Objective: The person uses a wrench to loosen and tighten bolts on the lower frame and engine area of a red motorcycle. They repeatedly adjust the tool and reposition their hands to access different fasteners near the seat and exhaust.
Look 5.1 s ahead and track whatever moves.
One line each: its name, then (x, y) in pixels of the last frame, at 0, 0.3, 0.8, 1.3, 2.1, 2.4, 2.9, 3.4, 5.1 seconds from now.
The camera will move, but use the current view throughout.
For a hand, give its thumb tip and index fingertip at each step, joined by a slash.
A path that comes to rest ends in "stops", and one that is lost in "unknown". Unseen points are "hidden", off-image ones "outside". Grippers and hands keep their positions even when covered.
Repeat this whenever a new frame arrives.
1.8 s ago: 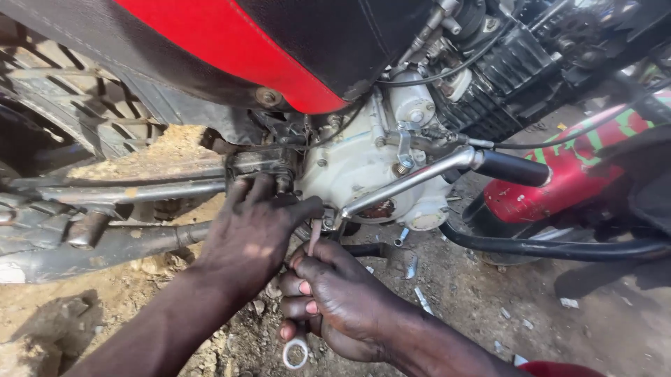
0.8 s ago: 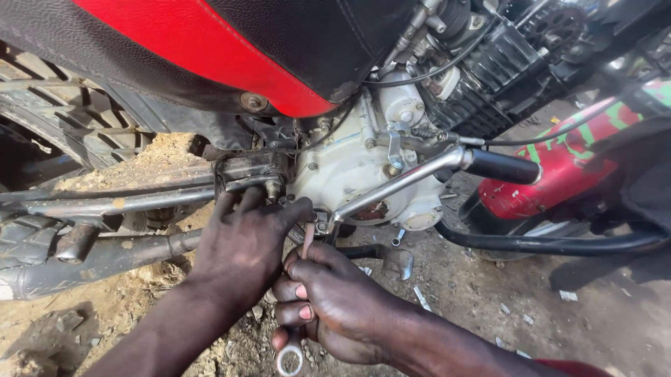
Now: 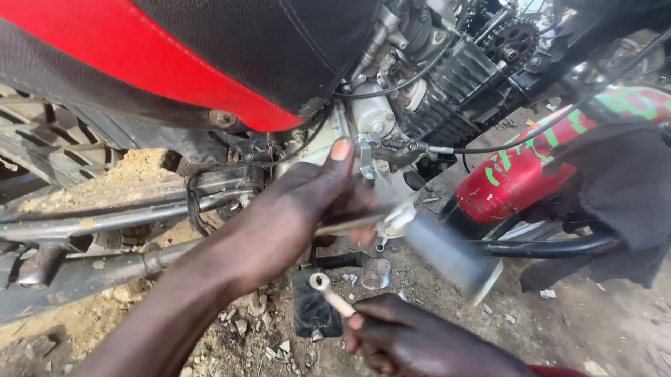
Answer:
silver ring spanner: (354, 316) (353, 271) (342, 250) (330, 202) (325, 219) (329, 205) (329, 202) (333, 204) hidden
chrome kick-start lever with black grip: (396, 218) (113, 267) (109, 252) (107, 256) (104, 254) (105, 254) (109, 249) (107, 251) (311, 227)
left hand: (343, 151)/(361, 245) (275, 251)/(272, 243) (268, 237)/(278, 229) (268, 244)/(279, 233) (278, 256)/(275, 234) (283, 255)/(278, 245) (294, 237)/(287, 248) (272, 243)/(277, 234) (293, 308)/(310, 316)
right hand: (341, 319)/(349, 351) (339, 252)/(341, 288) (325, 245)/(312, 251) (351, 201)/(333, 196) (358, 199)/(341, 215) (351, 164)/(341, 173) (336, 167)/(340, 166) (333, 154)/(332, 153) unknown

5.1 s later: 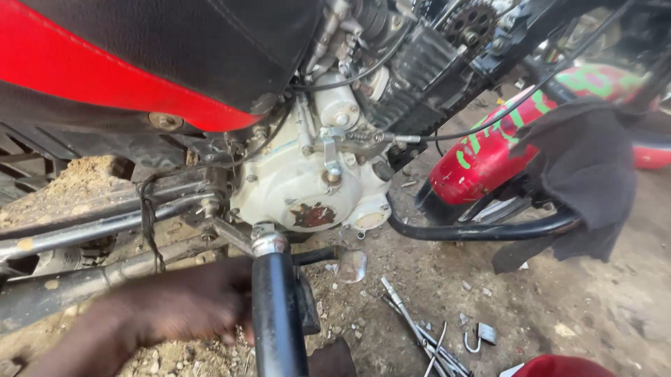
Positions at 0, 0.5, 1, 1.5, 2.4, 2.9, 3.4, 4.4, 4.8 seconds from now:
Y-shaped three-way socket wrench: hidden hidden hidden (298, 160) (223, 183) (231, 184) (240, 181) (241, 192) (241, 197)
left hand: (262, 319)/(282, 324) (228, 192)/(259, 193) (234, 213)/(264, 211) (254, 191)/(280, 170) (222, 192)/(228, 180) (201, 133)/(228, 168) (218, 139)/(239, 148) (183, 145)/(197, 157) (160, 166)/(184, 184)

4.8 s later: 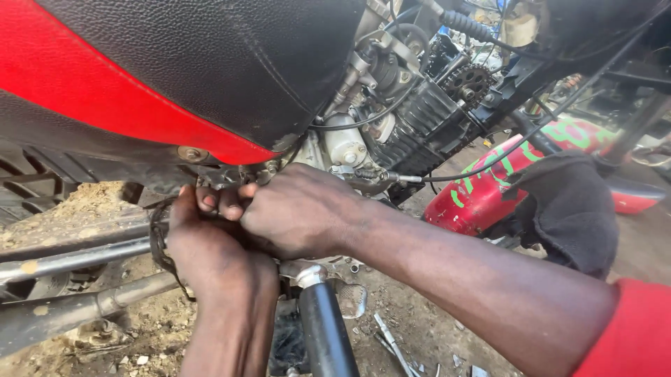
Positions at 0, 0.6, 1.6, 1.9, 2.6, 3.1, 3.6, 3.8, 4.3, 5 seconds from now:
Y-shaped three-way socket wrench: (250, 222) (269, 228) (248, 214) (244, 207) (274, 209) (263, 213) (246, 209) (236, 196) (276, 238) (246, 195)
left hand: (174, 189)/(198, 208) (184, 212)/(213, 205) (213, 172)/(225, 170) (216, 181)/(215, 190) (209, 175)/(228, 175) (230, 173)/(234, 184) (207, 164)/(227, 161) (212, 168)/(227, 164) (203, 244)/(221, 238) (227, 168)/(236, 182)
right hand: (244, 230)/(255, 221) (266, 230)/(278, 230) (248, 232)/(265, 236) (258, 223)/(268, 228) (257, 215)/(285, 213) (273, 244)/(264, 236) (247, 235)/(258, 236) (255, 220)/(266, 231) (261, 244)/(283, 224) (263, 242)/(259, 229)

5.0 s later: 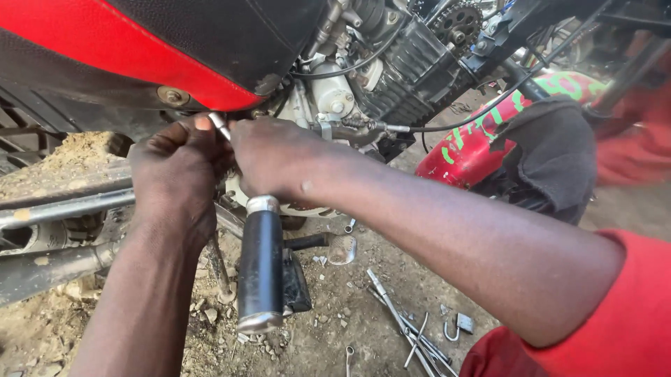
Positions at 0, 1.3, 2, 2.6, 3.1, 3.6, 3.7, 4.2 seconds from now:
Y-shaped three-way socket wrench: (234, 142) (256, 181) (242, 164) (248, 169) (250, 168) (247, 173) (249, 172) (266, 190)
left hand: (213, 116)/(223, 129) (208, 182)/(214, 175) (210, 113)/(224, 133) (201, 123)/(224, 117) (212, 123)/(232, 120) (205, 130)/(218, 127) (208, 130)/(220, 126) (237, 212)/(236, 198)
right hand: (253, 189)/(248, 176) (246, 194)/(284, 161) (249, 177)/(260, 188) (261, 183)/(257, 175) (256, 174)/(254, 178) (256, 200)/(252, 186) (244, 187)/(257, 189) (254, 204)/(276, 177)

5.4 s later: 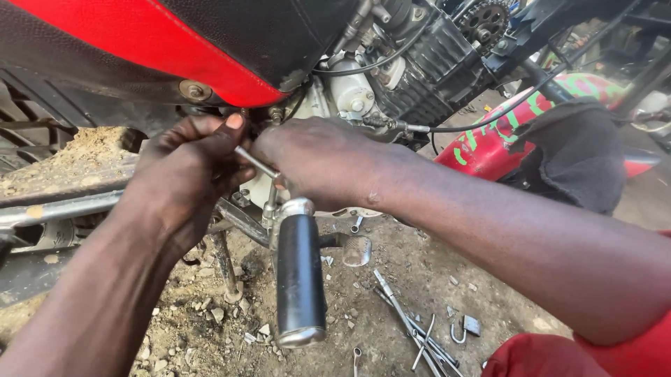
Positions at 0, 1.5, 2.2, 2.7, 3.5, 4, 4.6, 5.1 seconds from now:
Y-shaped three-way socket wrench: (276, 176) (280, 163) (273, 133) (271, 155) (273, 168) (274, 169) (271, 166) (260, 173)
left hand: (244, 134)/(227, 131) (270, 144)/(297, 142) (275, 144)/(270, 125) (274, 129)/(278, 112) (204, 134)/(224, 144) (217, 143)/(262, 149) (246, 145)/(290, 136) (276, 111)/(278, 125)
right hand: (273, 194)/(270, 185) (258, 153)/(289, 184) (291, 171)/(291, 164) (268, 189)/(260, 179) (315, 146)/(308, 140) (315, 152)/(318, 176) (265, 126)/(266, 136) (254, 147)/(209, 168)

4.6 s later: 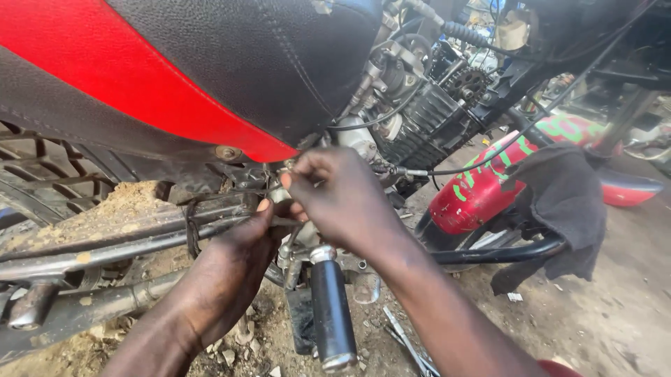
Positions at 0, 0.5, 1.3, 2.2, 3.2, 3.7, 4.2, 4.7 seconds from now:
chrome kick-start lever with black grip: (322, 253) (322, 253) (364, 247) (353, 255) stops
left hand: (273, 204)/(308, 194) (296, 173)/(298, 185) (286, 185)/(281, 180) (260, 216)/(264, 223) (333, 233)/(288, 204) (285, 190)/(282, 176) (256, 179)/(263, 173) (265, 212)/(264, 203)
right hand: (289, 189)/(290, 197) (287, 214)/(246, 228) (314, 229)/(296, 228) (320, 178)/(313, 162) (318, 218)/(271, 200) (311, 235)/(283, 183) (335, 226)/(315, 217) (335, 197)/(348, 228)

